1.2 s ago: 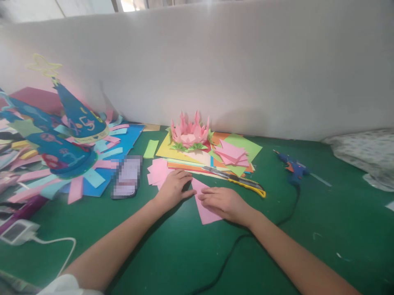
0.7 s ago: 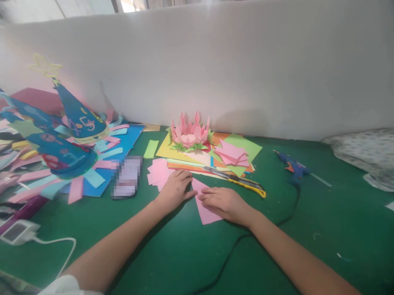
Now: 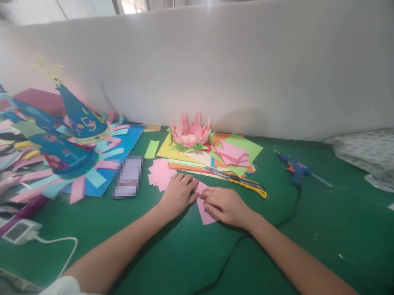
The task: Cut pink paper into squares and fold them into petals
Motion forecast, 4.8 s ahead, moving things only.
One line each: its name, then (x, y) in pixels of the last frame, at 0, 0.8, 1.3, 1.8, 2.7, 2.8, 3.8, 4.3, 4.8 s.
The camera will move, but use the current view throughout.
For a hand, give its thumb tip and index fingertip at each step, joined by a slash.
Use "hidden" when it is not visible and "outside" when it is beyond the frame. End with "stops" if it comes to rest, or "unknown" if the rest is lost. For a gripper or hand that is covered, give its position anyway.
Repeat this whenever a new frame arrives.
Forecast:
pink paper sheet: (208, 206) (209, 206) (210, 206) (210, 206) (211, 204) (212, 204) (215, 202) (216, 178) (208, 185)
left hand: (199, 194)/(198, 185) (204, 210)/(200, 183) (204, 213)/(200, 182) (204, 207)/(201, 182) (202, 200)/(199, 183) (202, 200)/(199, 183) (193, 181)/(194, 185) (177, 168)/(182, 168) (191, 178)/(193, 178)
right hand: (206, 205)/(204, 207) (207, 197)/(199, 192) (205, 200)/(198, 194) (205, 200)/(198, 194) (222, 197)/(231, 208) (223, 198)/(232, 208) (217, 187)/(217, 191) (231, 177)/(231, 179) (220, 202)/(223, 177)

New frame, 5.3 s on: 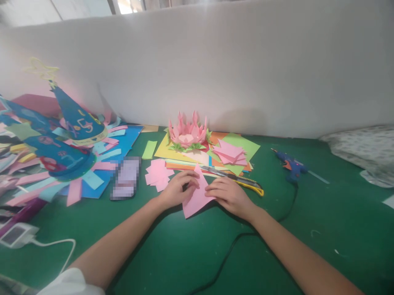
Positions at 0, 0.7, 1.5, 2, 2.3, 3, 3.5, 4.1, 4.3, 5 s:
pink paper sheet: (198, 197) (197, 188) (199, 186) (198, 185) (198, 185) (199, 185) (199, 185) (199, 185) (199, 185) (200, 180)
left hand: (194, 185)/(200, 188) (190, 173)/(197, 179) (191, 188)/(200, 187) (190, 189)/(200, 188) (189, 189)/(200, 188) stops
right hand: (213, 195)/(205, 196) (205, 187)/(207, 191) (209, 183)/(205, 181) (209, 195)/(199, 192) (209, 196)/(199, 193) (210, 195)/(200, 193) (211, 196)/(201, 194) (211, 197)/(201, 195) (211, 198)/(201, 195) (194, 212)/(184, 202)

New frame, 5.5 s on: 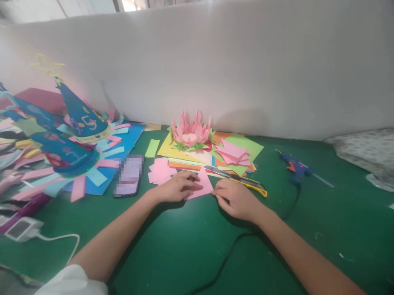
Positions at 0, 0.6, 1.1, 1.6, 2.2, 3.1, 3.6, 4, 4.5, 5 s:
yellow utility knife: (243, 180) (231, 176) (228, 180) (237, 185) (237, 187) (235, 188) (231, 190) (230, 192) (225, 196) (224, 197)
left hand: (190, 192)/(203, 190) (196, 198)/(204, 183) (196, 200)/(201, 186) (198, 188)/(205, 186) stops
right hand: (216, 194)/(212, 199) (229, 178)/(226, 172) (228, 181)/(220, 176) (226, 186)/(216, 186) (228, 188)/(218, 190) (226, 189)/(215, 192) (224, 191)/(213, 193) (223, 193)/(212, 193) (220, 196)/(210, 196) (217, 197)/(207, 198)

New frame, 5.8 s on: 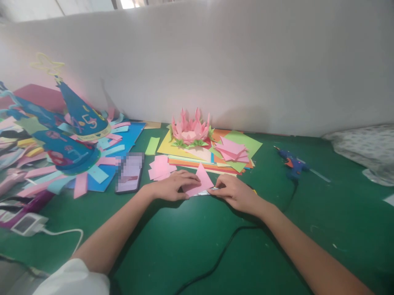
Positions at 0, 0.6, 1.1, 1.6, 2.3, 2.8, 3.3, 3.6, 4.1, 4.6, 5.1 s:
pink paper sheet: (201, 182) (201, 182) (201, 182) (202, 180) (203, 180) (205, 180) (201, 184) (202, 185) (209, 174) (205, 181) (210, 194)
yellow utility knife: (223, 192) (222, 191) (218, 196) (242, 171) (260, 165) stops
small pink paper offcut: hidden hidden hidden hidden hidden (202, 187) (163, 162) (167, 164) (159, 162) stops
left hand: (191, 199)/(203, 186) (192, 187)/(204, 187) (192, 187)/(204, 187) (200, 194)/(203, 183) (198, 192)/(206, 177) (197, 191)/(206, 175) (168, 169)/(166, 153) (174, 171)/(170, 158) (179, 169)/(179, 157) (209, 183)/(212, 178) (207, 187)/(209, 184)
right hand: (216, 192)/(207, 194) (216, 193)/(206, 195) (214, 197)/(203, 199) (243, 174)/(236, 172) (214, 185)/(205, 170) (207, 192)/(203, 171) (210, 191)/(208, 189) (211, 191)/(208, 189) (216, 183)/(212, 183) (207, 189)/(218, 194) (216, 176)/(225, 184)

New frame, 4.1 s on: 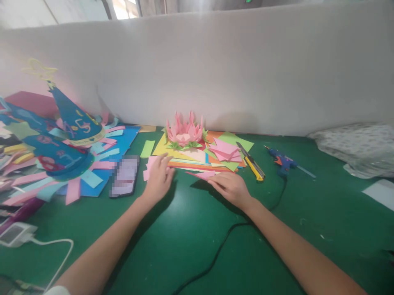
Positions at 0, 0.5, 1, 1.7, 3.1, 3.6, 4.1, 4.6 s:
pink paper sheet: (204, 175) (199, 181) (205, 194) (198, 193) (204, 191) (205, 191) (204, 190) (201, 183)
left hand: (174, 170)/(174, 159) (203, 182)/(206, 178) (202, 187)/(203, 184) (198, 184)/(199, 179) (203, 188)/(206, 195) (200, 188)/(205, 198) (200, 186)/(204, 198) (197, 180)/(205, 188)
right hand: (210, 183)/(206, 182) (202, 188)/(212, 193) (209, 176)/(218, 183) (210, 197)/(195, 193) (204, 188)/(215, 195) (204, 188)/(215, 195) (205, 188)/(214, 192) (202, 187)/(203, 182)

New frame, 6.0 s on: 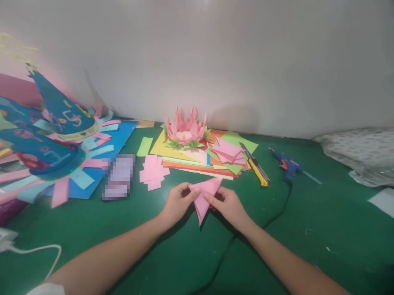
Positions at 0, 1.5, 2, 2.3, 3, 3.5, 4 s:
left hand: (201, 189)/(198, 195) (198, 185)/(195, 188) (198, 186)/(197, 184) (198, 186)/(195, 186) (199, 196)/(207, 196) (199, 201)/(210, 191) (196, 197)/(203, 181)
right hand: (203, 195)/(203, 196) (205, 193)/(205, 194) (206, 191)/(205, 193) (205, 192)/(204, 193) (210, 186)/(212, 195) (208, 189)/(209, 196) (208, 188)/(213, 199)

